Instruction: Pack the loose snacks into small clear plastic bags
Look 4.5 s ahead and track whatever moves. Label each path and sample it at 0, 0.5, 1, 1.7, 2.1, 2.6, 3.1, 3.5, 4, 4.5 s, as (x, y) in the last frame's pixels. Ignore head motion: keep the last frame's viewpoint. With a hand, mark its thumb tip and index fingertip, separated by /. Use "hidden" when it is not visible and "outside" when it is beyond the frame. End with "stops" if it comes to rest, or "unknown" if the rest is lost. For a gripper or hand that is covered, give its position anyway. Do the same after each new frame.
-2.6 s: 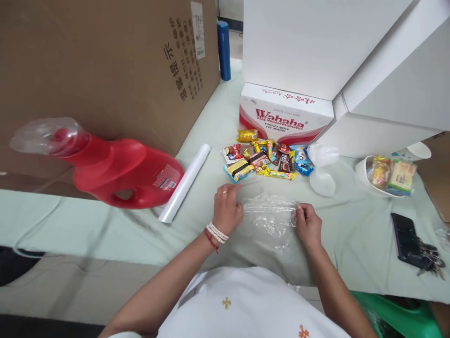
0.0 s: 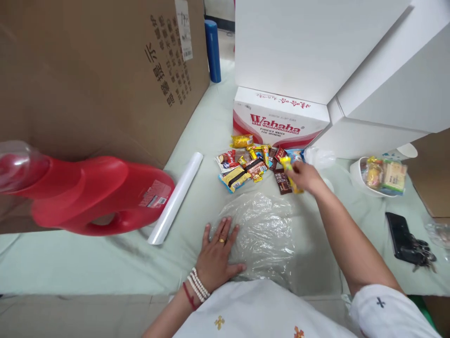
clear plastic bag: (262, 233) (260, 234) (264, 239) (258, 240) (260, 229) (255, 217) (257, 217) (247, 225) (260, 229) (266, 229)
yellow snack bars: (290, 174) (254, 148) (246, 226) (254, 232) (260, 230) (260, 230) (265, 232) (259, 234) (251, 229) (259, 226)
left hand: (244, 266)/(239, 228) (247, 265)/(240, 227) (255, 260)/(240, 223) (226, 289)/(233, 261) (225, 249)/(228, 250) (215, 212)/(215, 209) (255, 236)/(262, 225) (255, 236)/(260, 231) (227, 207)/(225, 206) (251, 231)/(257, 231)
right hand: (281, 171)/(287, 174) (256, 159)/(261, 151) (254, 237)/(248, 220) (262, 253)/(260, 229) (288, 259)/(280, 256) (283, 221)/(290, 230) (260, 198)/(259, 191) (267, 232)/(261, 233) (262, 242)/(248, 236) (260, 244)/(250, 241)

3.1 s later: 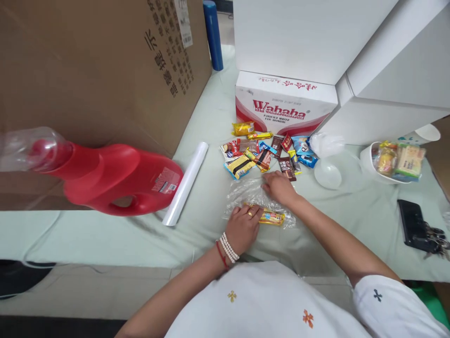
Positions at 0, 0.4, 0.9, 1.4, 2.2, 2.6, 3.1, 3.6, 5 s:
clear plastic bag: (262, 203) (252, 210) (264, 214) (270, 213) (255, 208) (257, 214) (282, 203) (328, 171) (359, 183)
yellow snack bars: (269, 217) (264, 219) (256, 214) (263, 211) (260, 209) (258, 213) (281, 202) (327, 171) (359, 183)
left hand: (259, 220)/(266, 210) (259, 220)/(264, 215) (233, 192)/(231, 192) (255, 215)/(261, 215) (261, 227)/(269, 215) (243, 216)/(247, 205) (241, 218)/(245, 208) (226, 229)/(226, 227) (229, 226)/(230, 226)
right hand: (264, 185)/(263, 178) (270, 216)/(265, 218) (266, 226)/(253, 220) (264, 227)/(255, 224) (266, 210)/(261, 212) (255, 229)/(254, 210) (293, 202)/(284, 196) (330, 160)/(330, 166) (407, 159)/(403, 157)

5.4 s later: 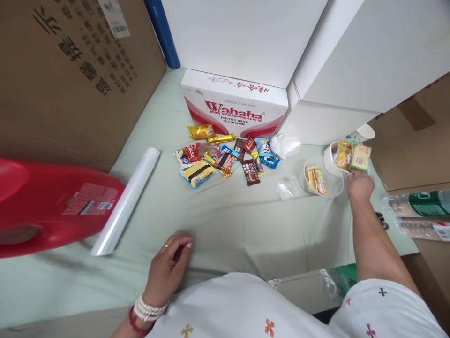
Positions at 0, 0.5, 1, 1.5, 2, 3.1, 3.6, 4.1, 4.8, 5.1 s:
white bowl of packaged snacks: (348, 158) (361, 144) (361, 132) (356, 142) stops
clear plastic bag: hidden hidden hidden (288, 143) (247, 221) (218, 219) (226, 210) (216, 201) (216, 210) (216, 219)
left hand: (191, 244)/(193, 242) (190, 245)/(191, 243) (191, 243)/(193, 241) (178, 249)/(182, 246) (243, 218)/(244, 215) (219, 227)/(214, 220) (198, 218)/(197, 219) (208, 222)/(210, 218) (190, 212)/(197, 220) (190, 216)/(198, 223)
right hand: (349, 175)/(347, 179) (355, 158)/(355, 158) (344, 130)/(339, 129) (299, 140)/(298, 140) (245, 214)/(245, 214) (219, 225)/(220, 228) (259, 205)/(261, 208) (228, 211)/(232, 192) (209, 233)/(205, 237) (235, 220)/(238, 220)

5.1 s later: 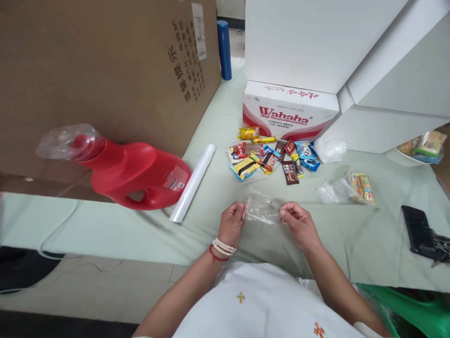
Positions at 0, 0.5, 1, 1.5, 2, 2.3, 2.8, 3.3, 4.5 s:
clear plastic bag: (263, 208) (267, 226) (264, 218) (286, 207) (276, 207) (277, 212) (275, 206) (283, 200) (278, 222)
left hand: (244, 201)/(246, 210) (254, 220)/(251, 220) (230, 196)/(225, 192) (266, 219)/(267, 224) (253, 202)/(250, 207) (257, 212)/(259, 205) (259, 209)/(256, 206) (261, 220)/(274, 222) (253, 241)/(261, 211)
right hand: (281, 211)/(282, 213) (269, 229)/(267, 230) (294, 200)/(299, 202) (305, 184)/(309, 187) (300, 185)/(304, 188) (304, 182)/(306, 186) (289, 205)/(296, 200) (301, 215)/(308, 211) (288, 181)/(297, 181)

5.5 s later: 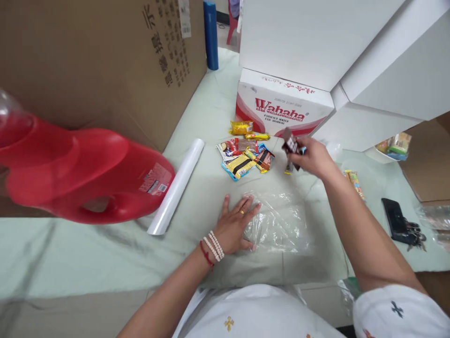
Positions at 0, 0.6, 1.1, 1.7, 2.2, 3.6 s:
clear plastic bag: (276, 222) (269, 221) (266, 218) (261, 204) (249, 207) (280, 212)
dark brown snack packets: (292, 148) (269, 218) (271, 216) (269, 213) (270, 215) (280, 213)
left hand: (254, 248)/(260, 206) (232, 242)/(244, 225) (236, 264)/(253, 239) (218, 218)/(225, 211) (261, 220)/(269, 212) (275, 218)/(278, 216)
right hand: (288, 158)/(288, 149) (283, 254)/(276, 231) (285, 207)/(286, 213) (286, 187)/(283, 183) (274, 209)/(269, 212) (290, 209)/(290, 209)

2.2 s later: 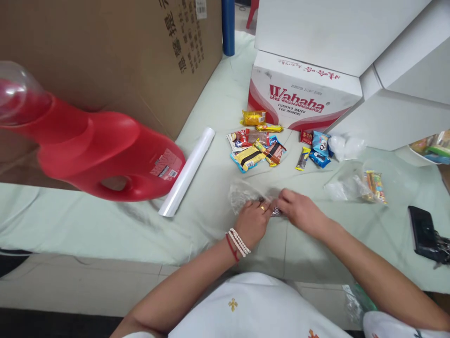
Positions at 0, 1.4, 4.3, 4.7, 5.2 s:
clear plastic bag: (255, 199) (285, 208) (379, 181) stops
dark brown snack packets: (275, 209) (285, 209) (379, 181) stops
clear plastic bag: (345, 186) (345, 186) (347, 189) (302, 206) (283, 211)
left hand: (266, 213)/(275, 206) (280, 213)/(283, 211) (225, 228)/(226, 228) (284, 212)/(279, 217) (270, 212)/(267, 218)
right hand: (280, 204)/(274, 207) (297, 206)/(298, 205) (345, 200)/(336, 195) (294, 218)/(287, 216) (286, 212)/(285, 214)

